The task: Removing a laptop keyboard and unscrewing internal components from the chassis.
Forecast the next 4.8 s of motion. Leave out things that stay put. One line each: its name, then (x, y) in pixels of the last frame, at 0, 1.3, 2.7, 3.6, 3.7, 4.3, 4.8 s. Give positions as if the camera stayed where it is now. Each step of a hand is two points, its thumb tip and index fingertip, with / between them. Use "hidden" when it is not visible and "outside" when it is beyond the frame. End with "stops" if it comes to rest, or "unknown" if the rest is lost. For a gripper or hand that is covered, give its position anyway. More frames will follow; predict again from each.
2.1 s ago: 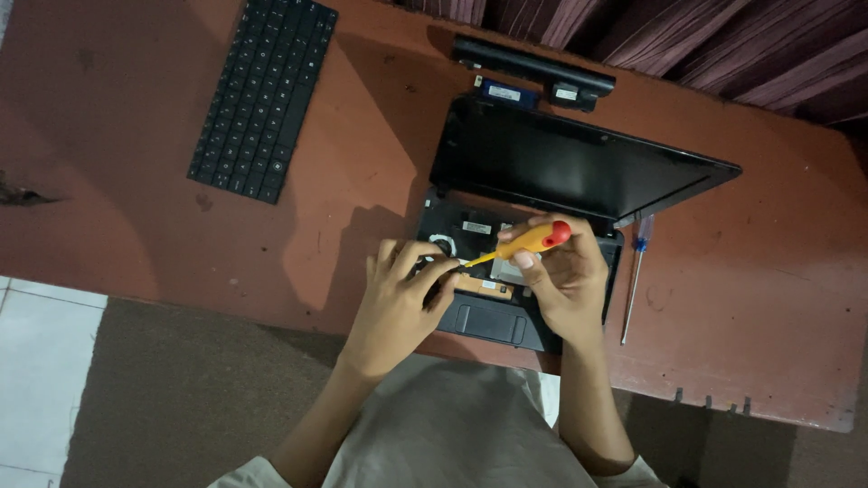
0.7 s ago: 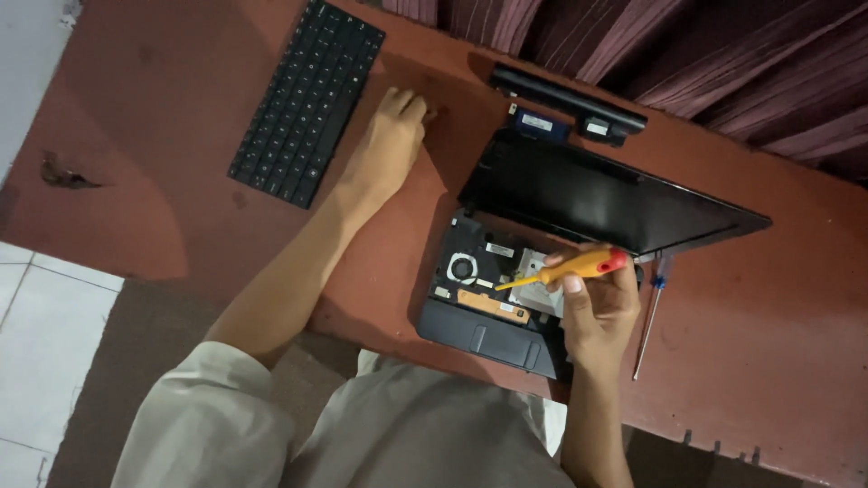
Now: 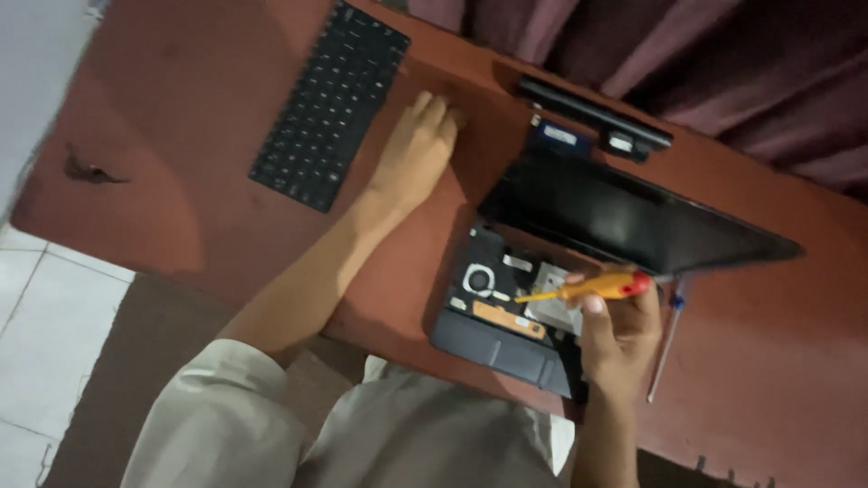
yellow screwdriver with red cap: (591, 287) (547, 295) (521, 279) (457, 295) (457, 302) (467, 309) (461, 305)
left hand: (441, 130)/(453, 120) (436, 221)/(421, 221) (437, 239)/(423, 241) (429, 276)/(439, 242) (450, 310)/(469, 273) (468, 322)/(476, 295) (466, 309)/(469, 285)
right hand: (592, 294)/(599, 281) (533, 302)/(546, 284) (507, 288)/(519, 261) (460, 305)/(441, 290) (461, 308)/(448, 293) (458, 311)/(447, 285) (455, 313)/(455, 303)

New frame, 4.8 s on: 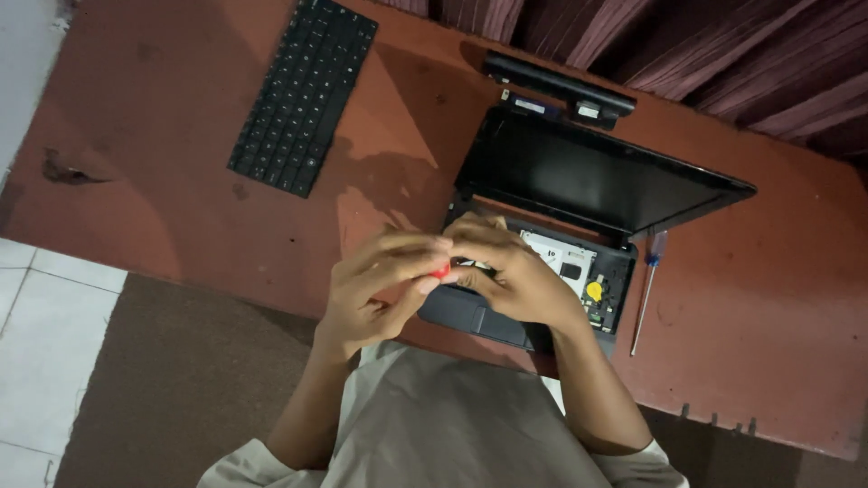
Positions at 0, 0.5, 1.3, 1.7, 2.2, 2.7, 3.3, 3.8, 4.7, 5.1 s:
yellow screwdriver with red cap: (441, 271) (441, 270) (436, 272) (435, 267) (446, 256) (521, 234) (576, 255) (685, 307) (664, 304) (669, 309)
left hand: (446, 274)/(446, 250) (432, 276)/(441, 270) (448, 290)/(449, 267) (435, 281)/(443, 265) (450, 275)/(455, 255) (440, 283)/(444, 243) (426, 205)/(425, 204) (427, 120)/(424, 122) (406, 122)/(430, 103) (403, 101)/(410, 80)
right hand: (437, 281)/(436, 271) (444, 279)/(439, 256) (434, 278)/(434, 253) (442, 274)/(432, 248) (441, 281)/(437, 252) (500, 241)/(501, 224) (562, 256)/(570, 236) (674, 304)/(685, 289) (656, 306)/(665, 290) (660, 309)/(666, 289)

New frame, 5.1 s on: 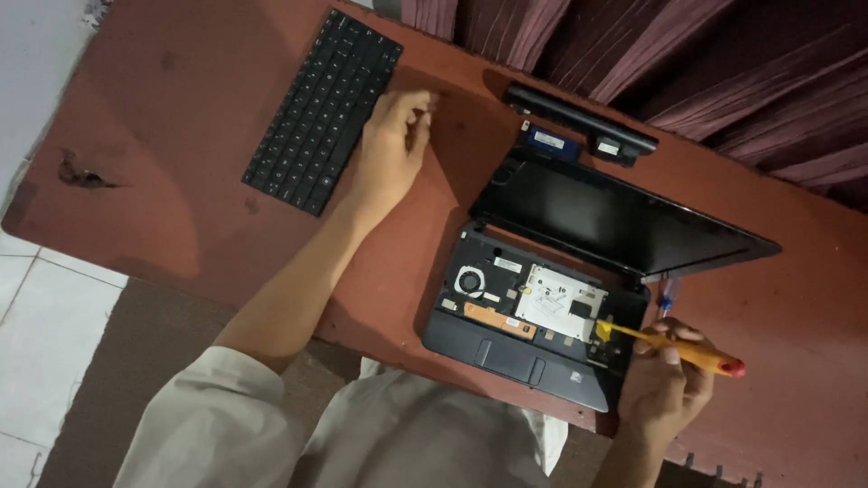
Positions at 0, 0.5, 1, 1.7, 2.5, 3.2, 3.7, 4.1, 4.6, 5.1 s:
yellow screwdriver with red cap: (681, 350) (671, 331) (591, 268) (746, 371) (611, 291) (544, 262) (557, 266) (550, 276) stops
left hand: (422, 120)/(431, 100) (407, 135)/(422, 121) (414, 148)/(430, 139) (426, 165)/(439, 160) (451, 231)/(451, 209) (444, 229)/(444, 216) (473, 252)/(484, 225) (553, 301)/(560, 277) (550, 285)/(569, 272) (527, 275)/(567, 277)
right hand: (670, 349)/(679, 329) (653, 328)/(672, 310) (572, 280)/(636, 249) (753, 366)/(817, 378) (594, 297)/(658, 287) (523, 266)/(536, 238) (557, 270)/(565, 245) (529, 279)/(545, 250) (536, 274)/(555, 250) (537, 280)/(562, 249)

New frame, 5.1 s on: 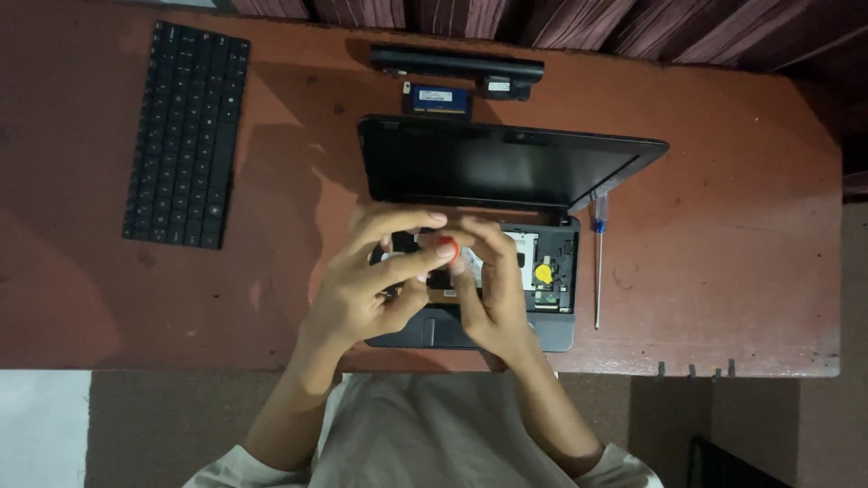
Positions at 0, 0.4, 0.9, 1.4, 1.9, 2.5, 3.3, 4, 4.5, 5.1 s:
yellow screwdriver with red cap: (448, 249) (442, 245) (443, 241) (454, 237) (532, 217) (471, 242) (453, 250) (433, 235) (477, 235) (517, 224)
left hand: (423, 262)/(455, 255) (412, 256)/(451, 254) (399, 244)/(454, 257) (391, 246)/(465, 250) (420, 263)/(436, 231) (435, 259)/(449, 232) (453, 238)/(442, 217) (444, 239)/(440, 226) (456, 243)/(455, 223) (425, 269)/(424, 238)
right hand: (448, 259)/(458, 222) (443, 259)/(455, 224) (445, 261)/(440, 218) (444, 242)/(450, 218) (525, 223)/(540, 188) (458, 255)/(449, 236) (413, 264)/(431, 220) (413, 254)/(435, 220) (433, 253)/(442, 209) (503, 234)/(522, 189)

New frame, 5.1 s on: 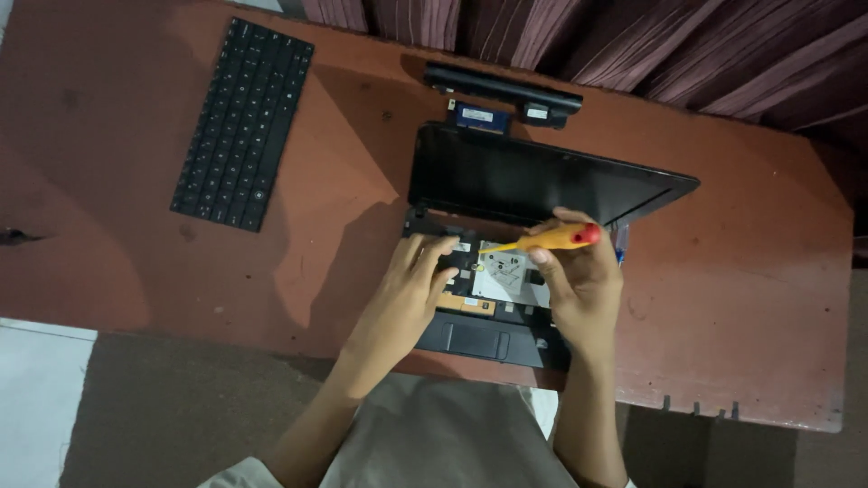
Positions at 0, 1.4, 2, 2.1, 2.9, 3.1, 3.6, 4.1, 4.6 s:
yellow screwdriver with red cap: (548, 240) (643, 289) (631, 285) (640, 286) (639, 287) (636, 286) (636, 285) (635, 287) (685, 309)
left hand: (454, 273)/(457, 243) (357, 125)/(370, 118) (363, 129)/(381, 116) (359, 127)/(375, 112) (366, 114)/(364, 136) (369, 122)/(376, 113) (366, 124)/(378, 120) (370, 119)/(384, 113) (359, 148)/(364, 135)
right hand: (534, 248)/(557, 208) (633, 294)/(655, 273) (624, 292)/(644, 269) (632, 291)/(652, 269) (631, 294)/(650, 270) (629, 293)/(648, 269) (629, 291)/(648, 268) (628, 293)/(645, 268) (693, 293)/(686, 269)

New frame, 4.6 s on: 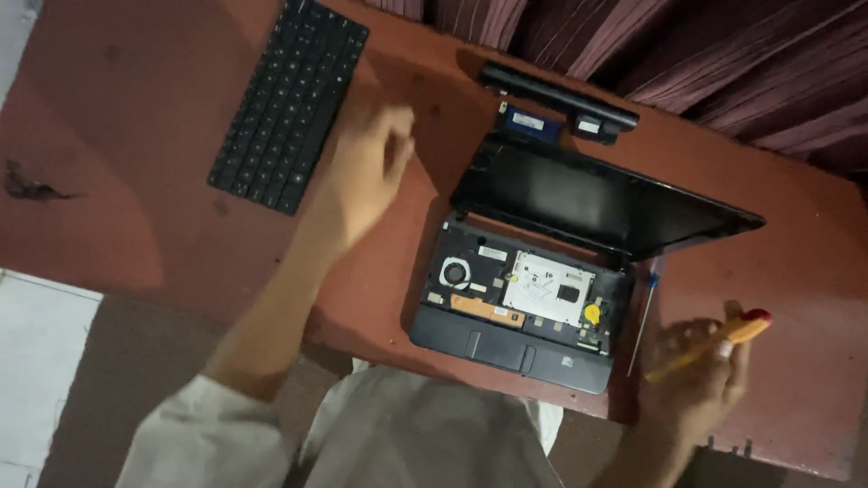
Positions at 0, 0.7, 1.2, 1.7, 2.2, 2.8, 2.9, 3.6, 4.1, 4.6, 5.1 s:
yellow screwdriver with red cap: (715, 343) (717, 327) (711, 325) (545, 265) (491, 246) (476, 250) (479, 252) (473, 238) (476, 239) stops
left hand: (404, 142)/(410, 128) (452, 367)/(453, 294) (466, 359)/(463, 313) (468, 360)/(453, 329) (466, 358)/(451, 329) (464, 292)/(460, 237) (466, 266)/(470, 212) (476, 252)/(459, 218) (471, 247)/(464, 218) (474, 249)/(469, 243) (469, 255)/(461, 259)
right hand: (725, 328)/(721, 302) (655, 346)/(690, 326) (708, 333)/(721, 337) (537, 276)/(552, 256) (477, 267)/(491, 211) (481, 266)/(477, 233) (493, 262)/(472, 238) (464, 247)/(475, 211) (473, 244)/(466, 221) (464, 249)/(481, 213) (451, 264)/(475, 228)

